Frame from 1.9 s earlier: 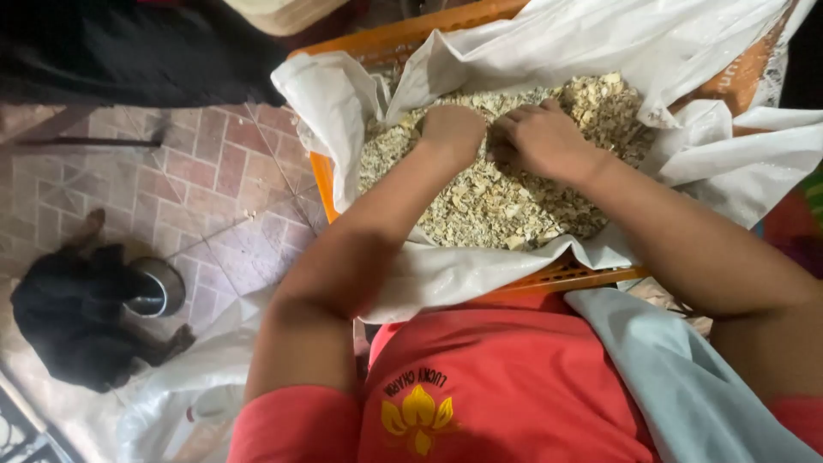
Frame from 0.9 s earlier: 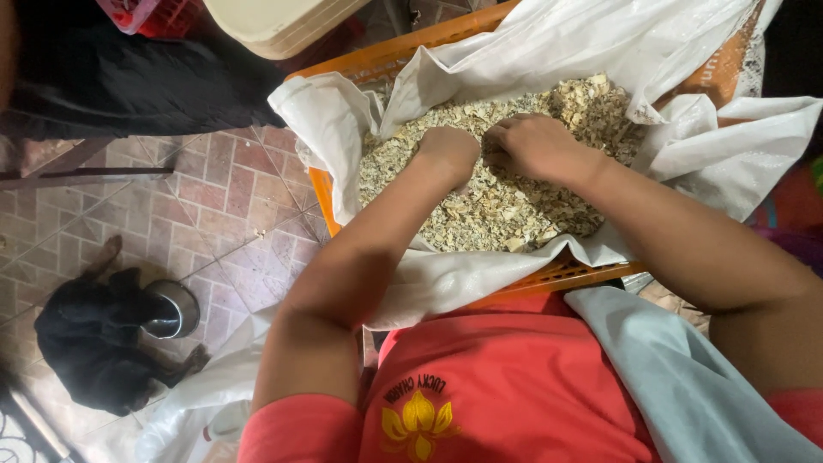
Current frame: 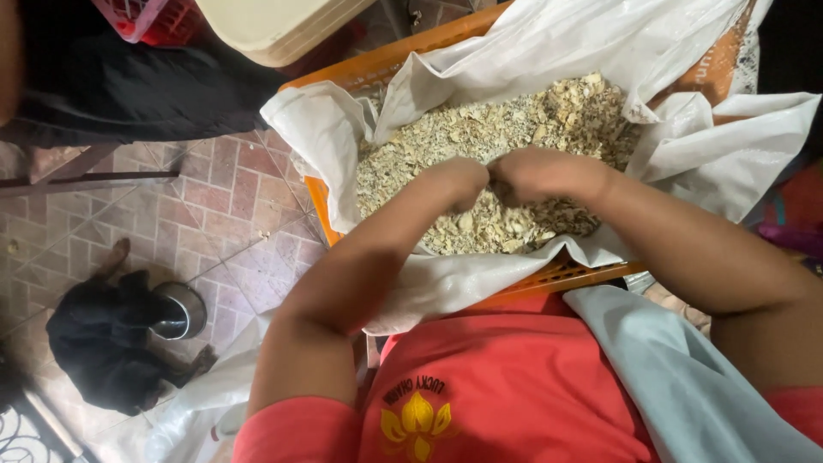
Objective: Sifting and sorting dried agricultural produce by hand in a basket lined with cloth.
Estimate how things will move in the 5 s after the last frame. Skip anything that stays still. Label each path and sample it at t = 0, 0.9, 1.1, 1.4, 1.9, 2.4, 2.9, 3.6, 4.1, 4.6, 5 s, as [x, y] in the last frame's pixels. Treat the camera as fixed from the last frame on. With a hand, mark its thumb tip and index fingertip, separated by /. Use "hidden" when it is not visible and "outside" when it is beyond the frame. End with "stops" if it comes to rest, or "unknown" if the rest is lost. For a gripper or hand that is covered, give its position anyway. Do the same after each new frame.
left hand: [462, 210]/[471, 200] [440, 129]/[452, 139] [441, 128]/[451, 139] [441, 130]/[452, 142] [442, 130]/[450, 142] [445, 120]/[458, 123] [458, 129]/[465, 103] [476, 171]/[489, 169] [450, 141]/[462, 116] [460, 121]/[463, 118] [464, 114]/[482, 102]
right hand: [502, 205]/[503, 198] [542, 119]/[510, 109] [540, 118]/[510, 111] [537, 120]/[509, 111] [535, 121]/[509, 111] [566, 108]/[544, 87] [481, 177]/[478, 167] [555, 118]/[525, 94] [526, 123]/[511, 103] [510, 129]/[503, 119] [501, 112]/[499, 111]

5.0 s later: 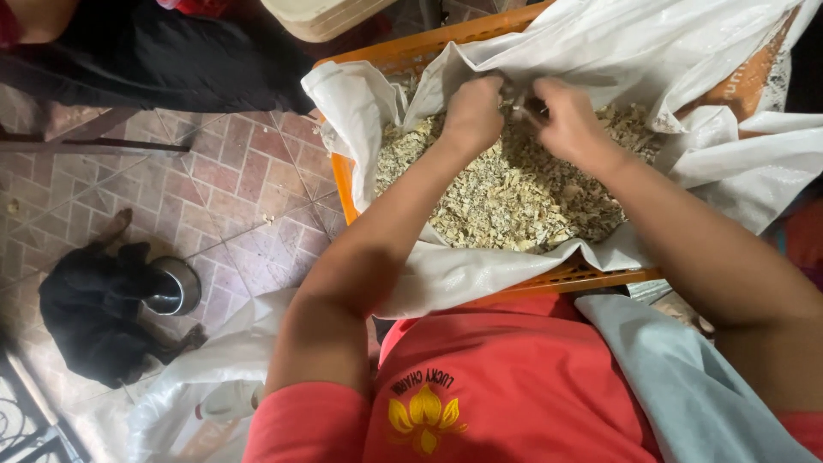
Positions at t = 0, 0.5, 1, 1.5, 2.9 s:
left hand: [489, 111]/[508, 101] [515, 118]/[530, 104] [521, 104]/[529, 93] [494, 122]/[499, 111] [481, 145]/[484, 129]
right hand: [527, 111]/[525, 110] [535, 98]/[525, 104] [539, 99]/[531, 92] [536, 121]/[520, 108] [531, 125]/[526, 122]

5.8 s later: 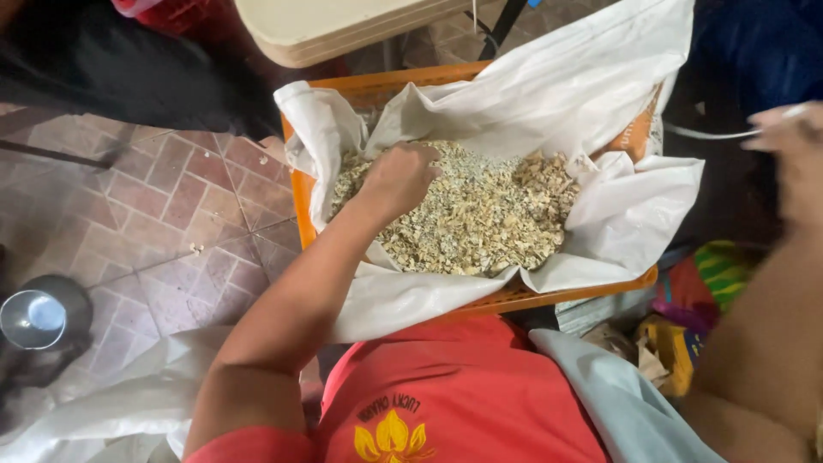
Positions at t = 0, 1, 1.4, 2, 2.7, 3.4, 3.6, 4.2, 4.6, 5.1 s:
left hand: [437, 171]/[437, 169] [414, 176]/[428, 165] [400, 190]/[402, 178] [370, 169]/[393, 136] [380, 175]/[408, 157] [430, 197]/[440, 188] [430, 196]/[447, 188] [455, 206]/[459, 189] [468, 182]/[455, 190] [464, 181]/[463, 185]
right hand: [768, 114]/[757, 126] [759, 94]/[755, 75] [449, 212]/[444, 187] [453, 288]/[420, 279] [452, 279]/[405, 283] [503, 208]/[480, 193] [519, 185]/[507, 176] [495, 211]/[483, 198] [483, 178]/[487, 189] [484, 174]/[488, 187]

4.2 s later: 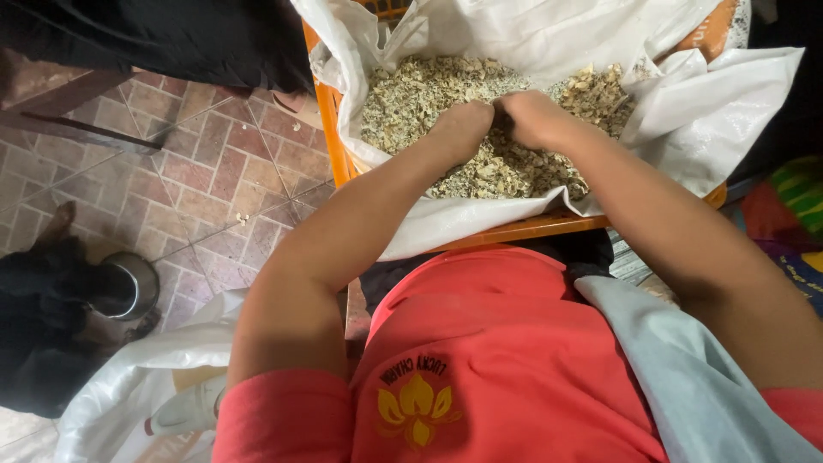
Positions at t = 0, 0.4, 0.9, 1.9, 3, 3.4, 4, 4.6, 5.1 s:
left hand: [476, 142]/[481, 124] [491, 103]/[476, 108] [486, 101]/[485, 105] [464, 186]/[466, 167] [437, 95]/[457, 94] [432, 93]/[465, 88] [442, 88]/[468, 93] [470, 111]/[467, 101] [453, 85]/[461, 95]
right hand: [519, 136]/[506, 125] [507, 89]/[512, 100] [508, 87]/[513, 102] [509, 190]/[484, 151] [507, 100]/[509, 61] [520, 65]/[530, 82] [523, 86]/[520, 74] [520, 103]/[517, 99] [538, 90]/[520, 71]

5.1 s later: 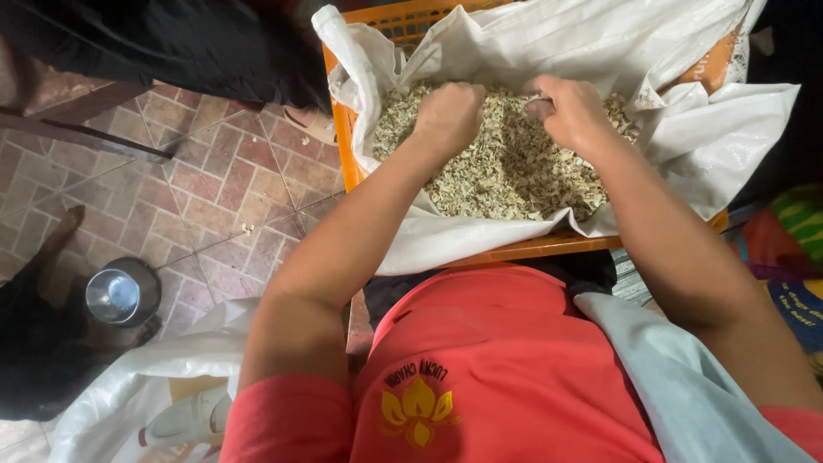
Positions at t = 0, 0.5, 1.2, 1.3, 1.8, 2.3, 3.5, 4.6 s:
left hand: [463, 106]/[471, 116] [492, 115]/[473, 119] [470, 110]/[473, 111] [486, 112]/[470, 109] [472, 107]/[468, 107] [458, 109]/[471, 113] [463, 132]/[458, 109] [487, 125]/[475, 125]
right hand: [545, 114]/[528, 95] [517, 98]/[541, 114] [518, 100]/[539, 119] [518, 99]/[540, 121] [530, 110]/[529, 108] [516, 118]/[534, 115] [532, 148]/[518, 124] [535, 124]/[527, 114]

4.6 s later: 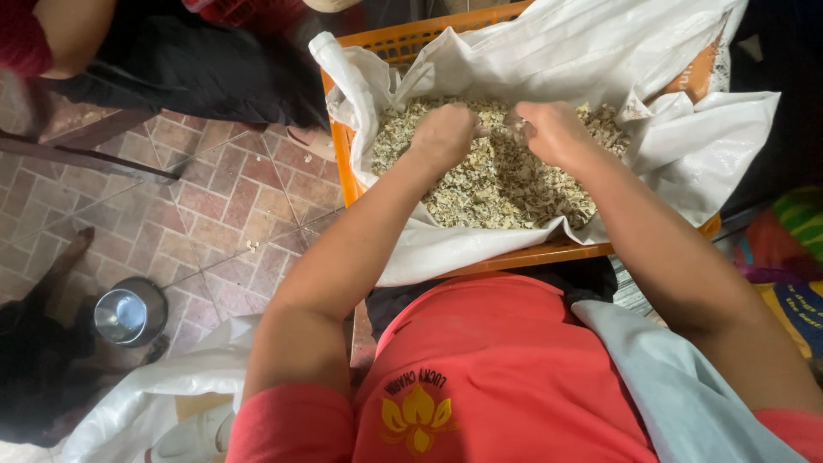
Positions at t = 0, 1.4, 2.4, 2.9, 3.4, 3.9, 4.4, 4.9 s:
left hand: [481, 138]/[470, 139] [457, 128]/[457, 128] [481, 196]/[475, 192] [461, 174]/[461, 171] [455, 179]/[455, 184] [469, 177]/[465, 175] [481, 168]/[474, 159] [483, 165]/[473, 156]
right hand: [527, 136]/[519, 127] [520, 123]/[534, 132] [528, 178]/[531, 181] [522, 168]/[519, 164] [521, 172]/[515, 163] [518, 178]/[525, 185] [515, 138]/[523, 145] [520, 133]/[525, 145]

